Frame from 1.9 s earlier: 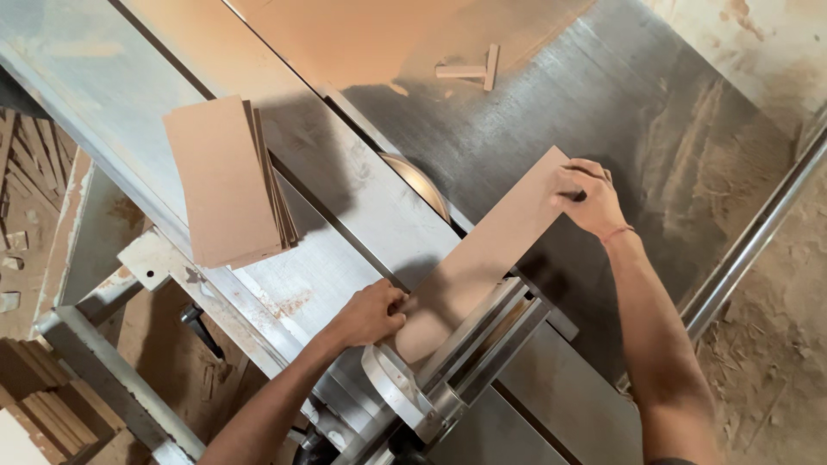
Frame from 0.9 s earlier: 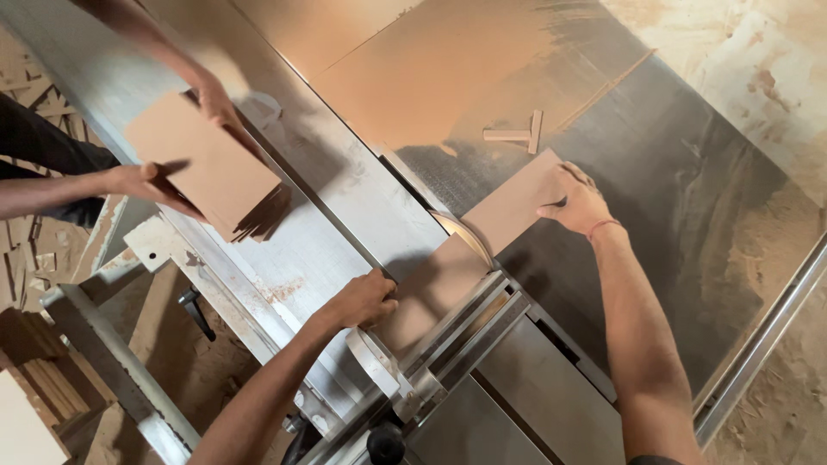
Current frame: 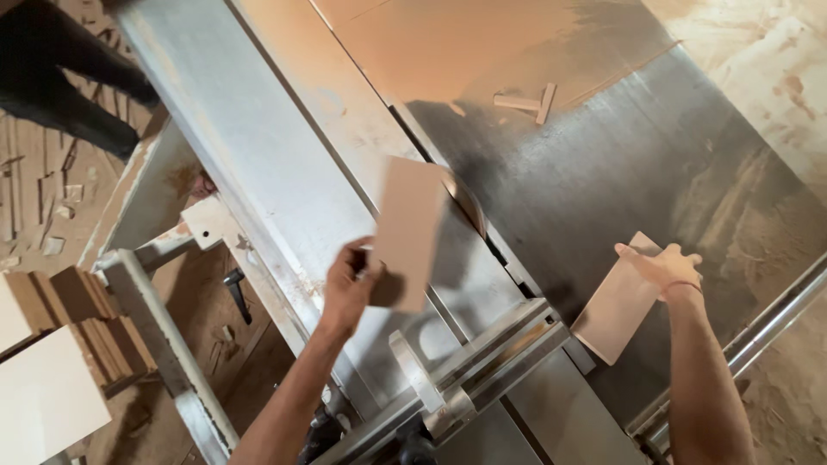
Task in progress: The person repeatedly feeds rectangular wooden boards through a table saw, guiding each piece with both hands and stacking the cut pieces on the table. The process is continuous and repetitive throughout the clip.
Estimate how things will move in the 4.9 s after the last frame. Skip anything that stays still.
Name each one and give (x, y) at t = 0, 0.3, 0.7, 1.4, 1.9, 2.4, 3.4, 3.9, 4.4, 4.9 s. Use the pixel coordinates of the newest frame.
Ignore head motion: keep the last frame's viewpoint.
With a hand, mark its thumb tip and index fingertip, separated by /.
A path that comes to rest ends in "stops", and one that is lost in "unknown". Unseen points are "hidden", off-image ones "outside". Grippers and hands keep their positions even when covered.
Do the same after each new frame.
short MDF board: (620, 300) (631, 285) (572, 230) (471, 296) (477, 302) (463, 304) (413, 240) (309, 207) (301, 208) (301, 208)
small cut MDF piece: (407, 232) (316, 202) (300, 200) (300, 200) (300, 200) (300, 200) (300, 200) hidden hidden hidden
MDF strip: (45, 394) (45, 394) (45, 394) (45, 394) (45, 394) (45, 394) (45, 394) (45, 394) outside (95, 447)
metal flip stop: (416, 372) (416, 372) (416, 372) (416, 372) (416, 372) (416, 372) (416, 372) (416, 372) (416, 372) (434, 383)
sliding saw table with crosscut fence: (349, 220) (349, 220) (349, 220) (349, 220) (383, 232) (376, 231) (352, 241) (363, 226) (375, 237) (375, 237)
left hand: (380, 264)/(373, 240) (301, 232)/(288, 215) (370, 249)/(370, 241) (440, 300)/(434, 287) (423, 301)/(430, 296) (421, 301)/(428, 292) (380, 260)/(382, 241) (292, 216)/(271, 211) (185, 415)/(120, 364) outside/(151, 395)
right hand: (621, 249)/(670, 255) (660, 233)/(673, 240) (626, 225)/(637, 210) (595, 314)/(593, 307) (467, 356)/(465, 343) (448, 344)/(460, 346) (457, 362)/(458, 355) (476, 352)/(480, 335) (487, 301)/(505, 285) (463, 399)/(472, 350)

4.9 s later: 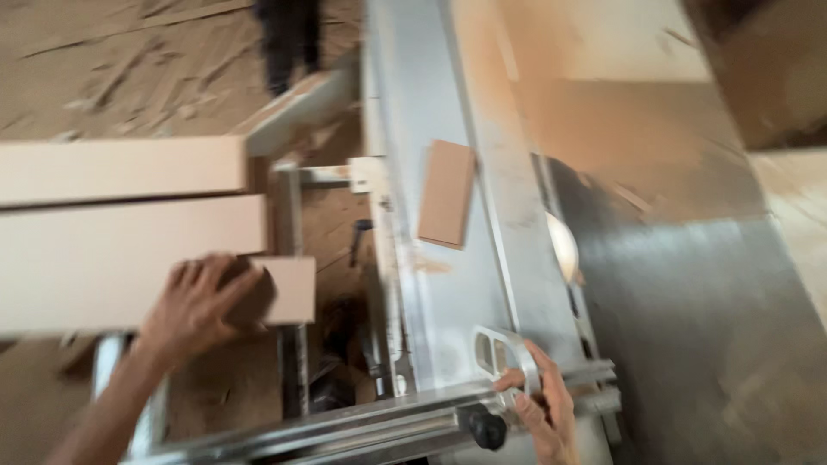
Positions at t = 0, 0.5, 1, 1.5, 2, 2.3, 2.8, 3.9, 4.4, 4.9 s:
MDF strip: (142, 294) (336, 331) (385, 343) (391, 343) (386, 340) (372, 293) (400, 292) (654, 272) (645, 268) (654, 282)
metal flip stop: (507, 363) (521, 372) (484, 341) stops
sliding saw table with crosscut fence: (495, 232) (495, 232) (495, 232) (487, 222) (484, 218) (484, 226) stops
left hand: (238, 336)/(260, 264) (408, 323)/(405, 290) (386, 349)/(391, 325) (387, 345)/(393, 321) (380, 334)/(360, 319) (369, 312)/(351, 307) (578, 141)/(569, 91) (576, 297)/(567, 267) (540, 281)/(530, 275) (513, 290)/(517, 289)
right hand: (525, 388)/(533, 355) (541, 445)/(543, 383) (532, 353)/(522, 325) (521, 328)/(529, 334) (518, 329)/(528, 337) (566, 322)/(569, 311) (558, 417)/(586, 374) (713, 319)/(720, 305) (761, 360)/(762, 361) (698, 286)/(715, 274)

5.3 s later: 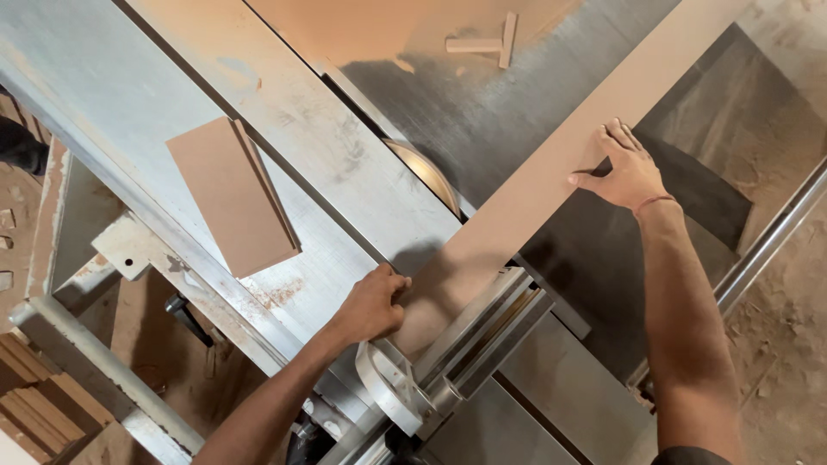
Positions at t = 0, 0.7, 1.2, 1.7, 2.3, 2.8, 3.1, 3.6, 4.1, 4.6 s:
MDF strip: (562, 165) (580, 149) (671, 104) (674, 134) (564, 169) (557, 171) (557, 169) (555, 173) (664, 142) (660, 168)
small cut MDF piece: hidden hidden (437, 297) (244, 204) (225, 201) (225, 201) (225, 201) (225, 201) (225, 201) hidden
small cut MDF piece: hidden hidden hidden hidden hidden hidden hidden hidden (429, 300) (242, 213)
sliding saw table with crosscut fence: (339, 235) (333, 225) (321, 237) (334, 240) (334, 240) (334, 240) (333, 234) (328, 230) (324, 235) (329, 241)
left hand: (393, 307)/(407, 285) (398, 309)/(405, 289) (409, 315)/(404, 292) (231, 241)/(213, 223) (420, 293)/(419, 267) (394, 314)/(394, 294) (393, 315)/(387, 298) (400, 315)/(395, 303) (400, 312)/(393, 295) (234, 247)/(213, 226)
right hand: (574, 179)/(603, 128) (570, 171)/(602, 121) (611, 166)/(649, 166) (680, 181)/(679, 186) (602, 215)/(596, 221) (574, 180)/(592, 141) (568, 183)/(589, 142) (560, 175)/(582, 136) (598, 186)/(647, 179) (680, 209)/(676, 217)

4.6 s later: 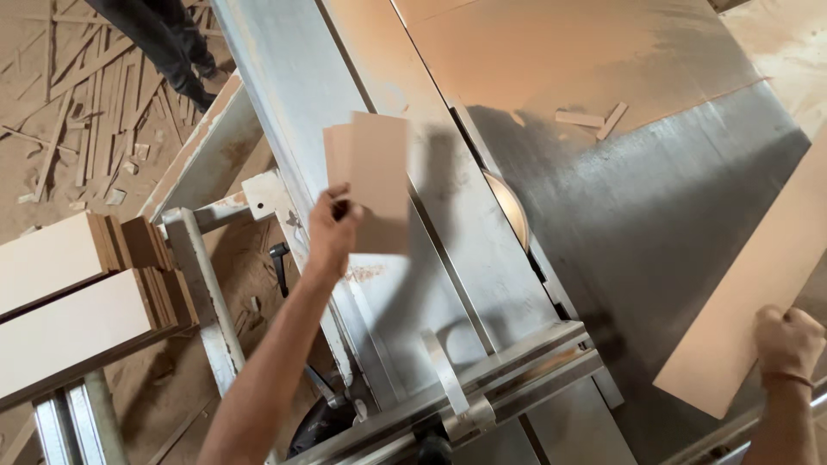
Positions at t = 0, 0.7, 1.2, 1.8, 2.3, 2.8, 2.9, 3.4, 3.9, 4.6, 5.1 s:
MDF strip: (756, 265) (632, 257) (604, 256) (606, 251) (677, 224) (726, 306) (731, 305) (729, 290) (564, 278) (548, 282) (548, 282)
small cut MDF piece: (379, 183) (363, 173) (363, 173) (363, 173) (363, 173) (363, 173) (363, 173) hidden hidden hidden hidden
small cut MDF piece: hidden hidden hidden hidden (491, 303) (514, 304) (500, 261) (353, 171) stops
sliding saw table with crosscut fence: (426, 239) (426, 239) (426, 239) (426, 223) (421, 220) (426, 227) (426, 227) (426, 227) (426, 227) (427, 231) (420, 226)
left hand: (360, 209)/(349, 187) (495, 296)/(499, 267) (462, 308)/(470, 289) (458, 313)/(459, 293) (461, 313)/(459, 293) (472, 304)/(473, 288) (453, 276)/(452, 260) (341, 197)/(337, 182) (501, 295)/(501, 275) (464, 316)/(460, 299) (461, 321)/(454, 303)
right hand: (769, 310)/(763, 318) (711, 293)/(701, 294) (641, 252)/(669, 222) (632, 251)/(663, 217) (659, 258)/(687, 223) (682, 280)/(756, 297) (694, 277)/(769, 302) (766, 296)/(761, 303) (679, 287)/(669, 290) (631, 266)/(651, 232) (626, 260)/(646, 227)

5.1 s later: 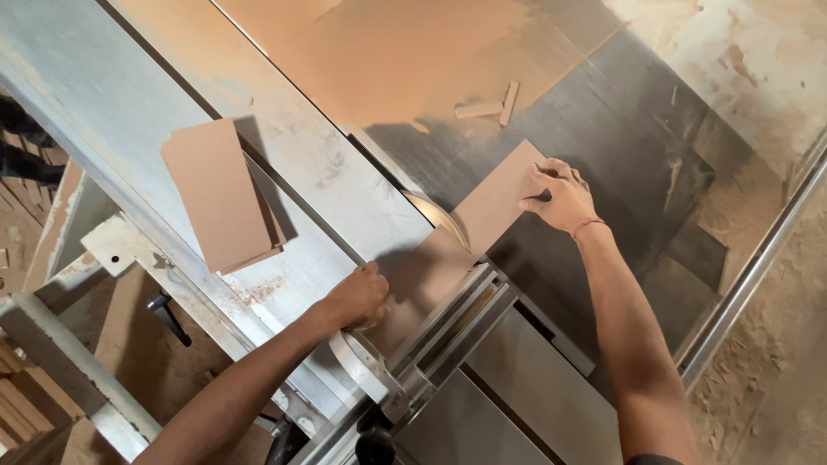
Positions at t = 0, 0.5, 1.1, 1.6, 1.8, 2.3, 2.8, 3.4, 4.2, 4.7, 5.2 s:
MDF strip: (459, 248) (533, 197) (579, 270) (591, 238) (548, 203) (427, 270) (419, 283) (418, 292) (404, 301) (338, 223) (220, 199)
small cut MDF piece: hidden (418, 288) (407, 296) (232, 186) (217, 191) (220, 196) (220, 196) (220, 196) (220, 196) (220, 196) hidden
sliding saw table with crosscut fence: (320, 229) (321, 226) (321, 230) (321, 230) (321, 230) (321, 230) (321, 230) (323, 227) (313, 228) (282, 234) (302, 228)
left hand: (385, 311)/(375, 296) (388, 311)/(375, 297) (381, 308)/(378, 291) (222, 211)/(208, 194) (203, 216)/(180, 196) (390, 286)/(388, 265) (383, 303)/(377, 295) (388, 310)/(378, 294) (381, 309)/(374, 294) (313, 248)/(313, 235) (198, 236)/(148, 224)
right hand: (524, 207)/(533, 171) (557, 207)/(576, 166) (575, 222)/(626, 216) (644, 218)/(648, 214) (615, 187)/(615, 177) (508, 241)/(504, 233) (486, 333)/(483, 335) (396, 342)/(422, 336) (402, 348)/(411, 343) (413, 359)/(416, 353) (430, 338)/(436, 327)

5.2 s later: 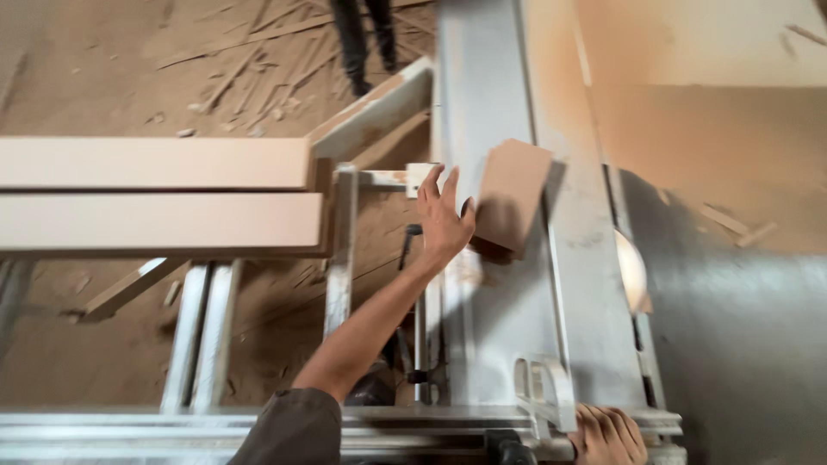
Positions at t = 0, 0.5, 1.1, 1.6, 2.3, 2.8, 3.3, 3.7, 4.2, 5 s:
MDF strip: (155, 220) (130, 219) (165, 228) (333, 313) (401, 344) (403, 339) (403, 300) (441, 280) (681, 371) (727, 372)
metal flip stop: (545, 391) (545, 391) (550, 390) (542, 413) (512, 374) stops
left hand: (469, 200)/(451, 170) (318, 278)/(301, 223) (285, 274)/(285, 219) (445, 330)/(447, 292) (417, 350)/(419, 327) (416, 349)/(410, 327) (374, 319)/(357, 316) (439, 299)/(406, 248) outside/(763, 422) (566, 343)/(575, 331)
right hand: (574, 415)/(580, 410) (590, 389)/(589, 371) (573, 433)/(564, 401) outside/(548, 437) (558, 352)/(571, 357) (550, 356)/(561, 373) (589, 372)/(593, 360) (648, 408)/(719, 405) outside (806, 381)/outside

